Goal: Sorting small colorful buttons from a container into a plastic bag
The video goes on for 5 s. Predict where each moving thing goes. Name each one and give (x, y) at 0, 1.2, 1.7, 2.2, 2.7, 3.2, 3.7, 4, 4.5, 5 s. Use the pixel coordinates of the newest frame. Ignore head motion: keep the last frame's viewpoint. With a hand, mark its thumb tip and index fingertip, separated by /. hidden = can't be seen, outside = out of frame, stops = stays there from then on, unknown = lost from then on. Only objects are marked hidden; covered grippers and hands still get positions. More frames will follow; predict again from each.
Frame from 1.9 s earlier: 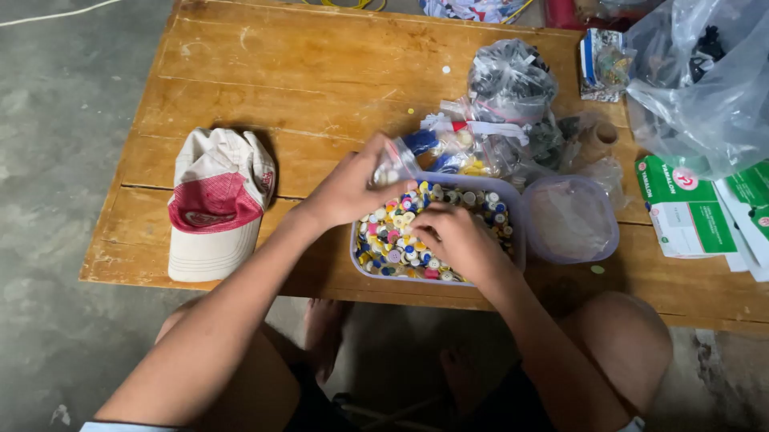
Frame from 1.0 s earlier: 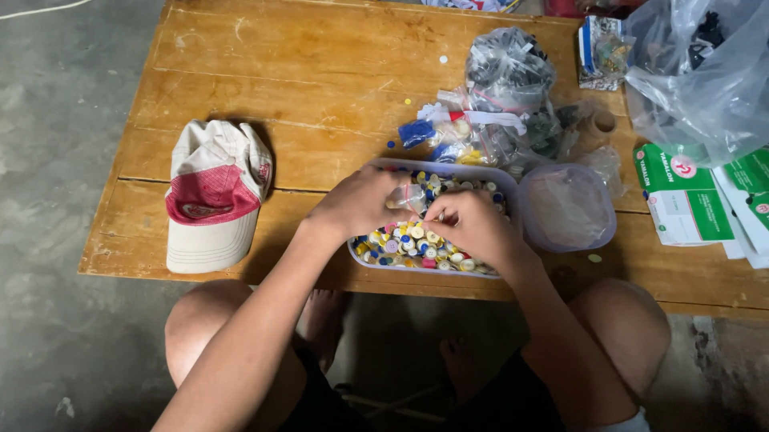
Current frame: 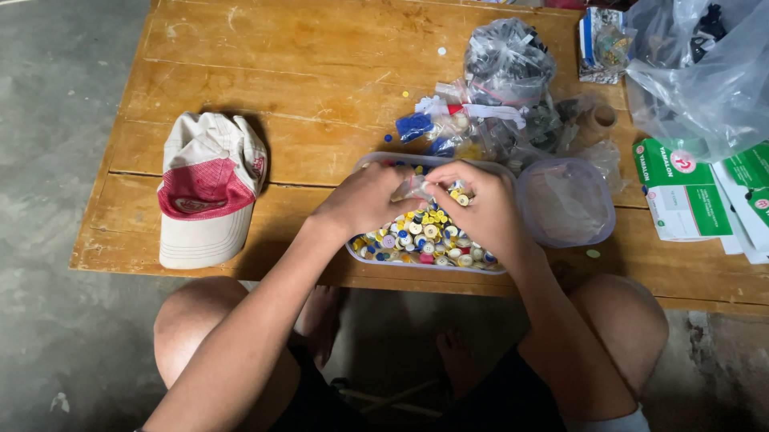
small clear zip bag of cream buttons: (412, 190) (433, 154) (453, 191) (399, 195) (395, 208) (404, 213) (408, 226) (409, 225) (404, 201) (400, 206)
small cream button: hidden hidden hidden hidden hidden (426, 248) (438, 219) (425, 209) hidden hidden
left hand: (423, 203)/(417, 180) (445, 169)/(429, 152) (463, 200)/(449, 183) (407, 200)/(410, 195) (410, 218)/(410, 184) (420, 228)/(418, 189) (422, 245)/(421, 206) (429, 241)/(429, 200) (416, 197)/(421, 196) (421, 202)/(420, 196)
right hand: (433, 187)/(428, 175) (454, 235)/(455, 229) (478, 242)/(467, 226) (472, 260)/(469, 257) (454, 243)/(450, 241) (426, 253)/(423, 250) (442, 223)/(436, 211) (446, 225)/(425, 208) (458, 237)/(452, 237) (442, 251)/(436, 250)

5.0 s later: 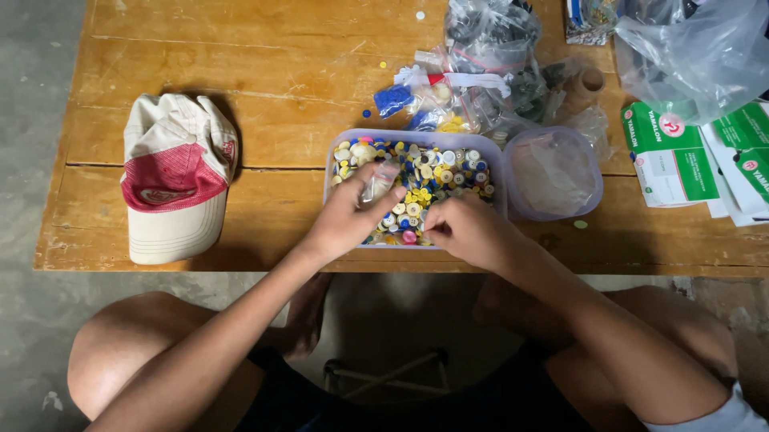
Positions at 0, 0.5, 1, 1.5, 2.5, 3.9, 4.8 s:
small clear zip bag of cream buttons: (379, 185) (383, 176) (383, 179) (387, 210) (394, 214) (379, 177) (377, 171)
left hand: (400, 180)/(399, 173) (379, 165)/(391, 162) (389, 188)/(390, 167) (379, 216)/(397, 187) (391, 219)/(401, 207) (410, 196)/(414, 183) (402, 161)/(414, 173)
right hand: (427, 230)/(421, 229) (427, 228)/(424, 221) (423, 231)/(424, 218) (432, 220)/(429, 209) (438, 208)/(431, 210) (431, 189)/(426, 176) (434, 180)/(427, 168)

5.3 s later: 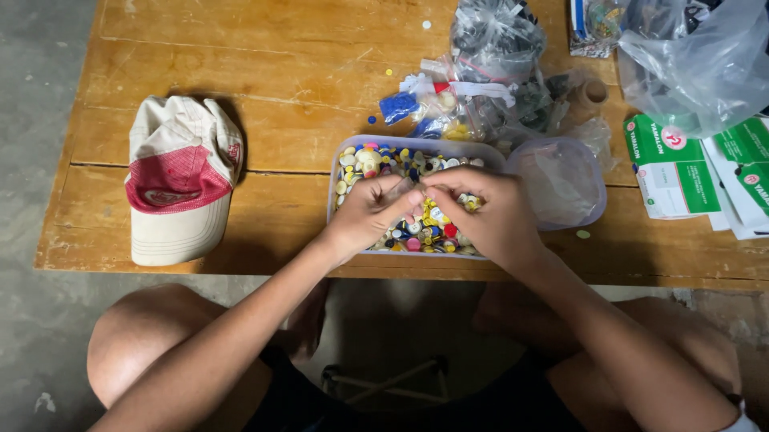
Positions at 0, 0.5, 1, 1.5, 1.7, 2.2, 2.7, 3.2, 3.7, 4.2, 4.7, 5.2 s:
small clear zip bag of cream buttons: (400, 192) (401, 200) (385, 191) (375, 168) (381, 182) (396, 191) (393, 191) (384, 183) (384, 181) (401, 195) (407, 205) (408, 209)
small cream button: hidden hidden hidden hidden hidden hidden hidden hidden (432, 187) (438, 171) (427, 182) hidden
left hand: (423, 192)/(422, 208) (421, 193)/(428, 198) (375, 150)/(406, 179) (384, 151)/(398, 161) (399, 191)/(401, 165) (396, 201)/(408, 201) (405, 195)/(415, 183) (404, 185)/(409, 177) (413, 185)/(415, 173) (403, 158)/(432, 178) (416, 181)/(421, 202) (424, 178)/(422, 207)
right hand: (435, 190)/(425, 177) (434, 192)/(412, 182) (443, 202)/(433, 194) (418, 229)/(416, 225) (417, 224)/(418, 226) (467, 208)/(472, 206) (470, 229)/(477, 229) (473, 242)/(477, 243) (435, 202)/(432, 177) (445, 178)/(442, 162) (434, 183)/(422, 167) (428, 188)/(420, 188)

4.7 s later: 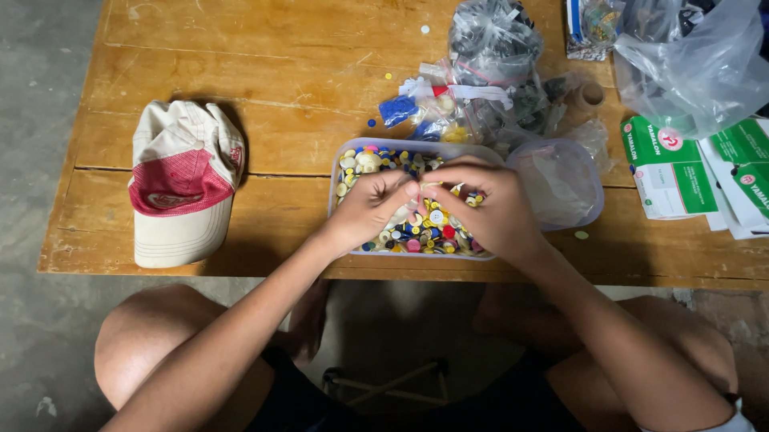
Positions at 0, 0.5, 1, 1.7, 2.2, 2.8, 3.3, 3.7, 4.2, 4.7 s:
small clear zip bag of cream buttons: (406, 206) (407, 211) (408, 187) (420, 172) (414, 171) (455, 93) (409, 92) (398, 127) stops
left hand: (415, 183)/(420, 204) (422, 180)/(420, 209) (402, 158)/(419, 165) (429, 183)/(431, 161) (423, 164)/(427, 157) (420, 182)/(416, 179) (417, 225)/(421, 185) (420, 234)/(424, 194) (419, 230)/(423, 193) (404, 209)/(407, 194)
right hand: (432, 185)/(420, 169) (426, 190)/(418, 190) (437, 175)/(428, 167) (441, 169)/(443, 158) (433, 165)/(431, 155) (472, 88)/(470, 87) (429, 91)/(431, 82) (424, 126)/(425, 120) (445, 127)/(443, 120) (549, 154)/(559, 152)

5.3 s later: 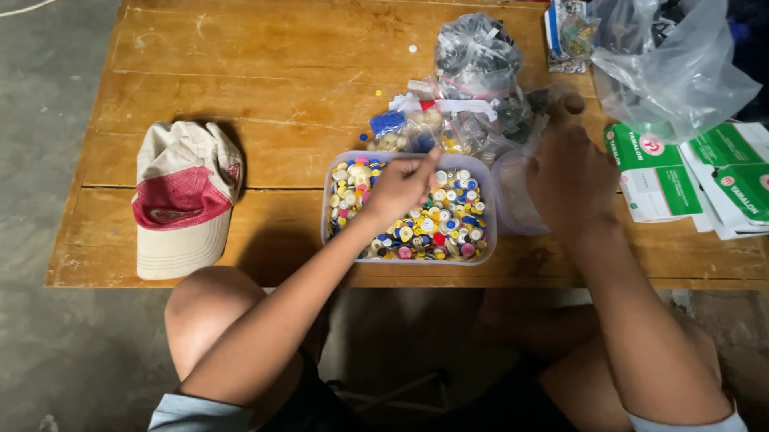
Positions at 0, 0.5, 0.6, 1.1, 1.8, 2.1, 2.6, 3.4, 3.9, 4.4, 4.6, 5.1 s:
small clear zip bag: (537, 134) (436, 141) (418, 143) (418, 144) (423, 146) (425, 147) (406, 156) (415, 130) (404, 121) (416, 165) (394, 174) (406, 158)
left hand: (438, 154)/(436, 189) (422, 123)/(440, 144) (419, 122)/(441, 136) (420, 121)/(438, 135) (409, 106)/(431, 118) (407, 120)/(429, 128) (412, 152)/(412, 163) (410, 150)/(401, 117) (384, 127)/(376, 115) (415, 155)/(416, 136) (406, 117)/(411, 133) (405, 136)/(419, 149)
right hand: (535, 159)/(548, 158) (395, 195)/(384, 158) (342, 276)/(312, 218) (312, 355)/(305, 349) (386, 180)/(381, 161) (412, 150)/(409, 118) (411, 155)/(405, 144) (429, 133)/(431, 131) (455, 104)/(422, 133) (416, 141)/(410, 132) (416, 153)/(418, 138) (429, 147)/(409, 141)

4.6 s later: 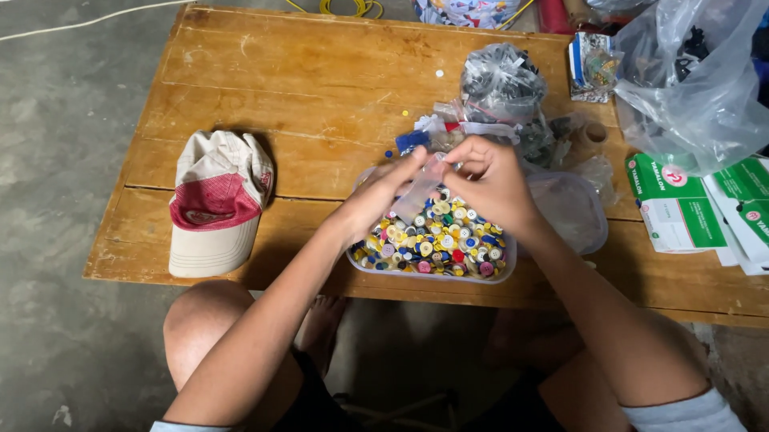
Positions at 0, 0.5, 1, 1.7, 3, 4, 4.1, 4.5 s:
small clear zip bag: (418, 192) (430, 178) (437, 176) (393, 174) (397, 199) (411, 184) (405, 180) (406, 169)
left hand: (436, 140)/(435, 155) (431, 157)/(442, 170) (431, 167)/(433, 179) (416, 184)/(395, 165) (396, 216)/(397, 190) (432, 197)/(420, 172) (428, 183)/(418, 174) (402, 155)/(413, 165)
right hand: (439, 174)/(442, 159) (453, 168)/(433, 161) (441, 187)/(431, 175) (406, 244)/(387, 223) (414, 226)/(409, 218) (435, 172)/(423, 164) (442, 169)/(434, 161) (438, 239)/(440, 237)

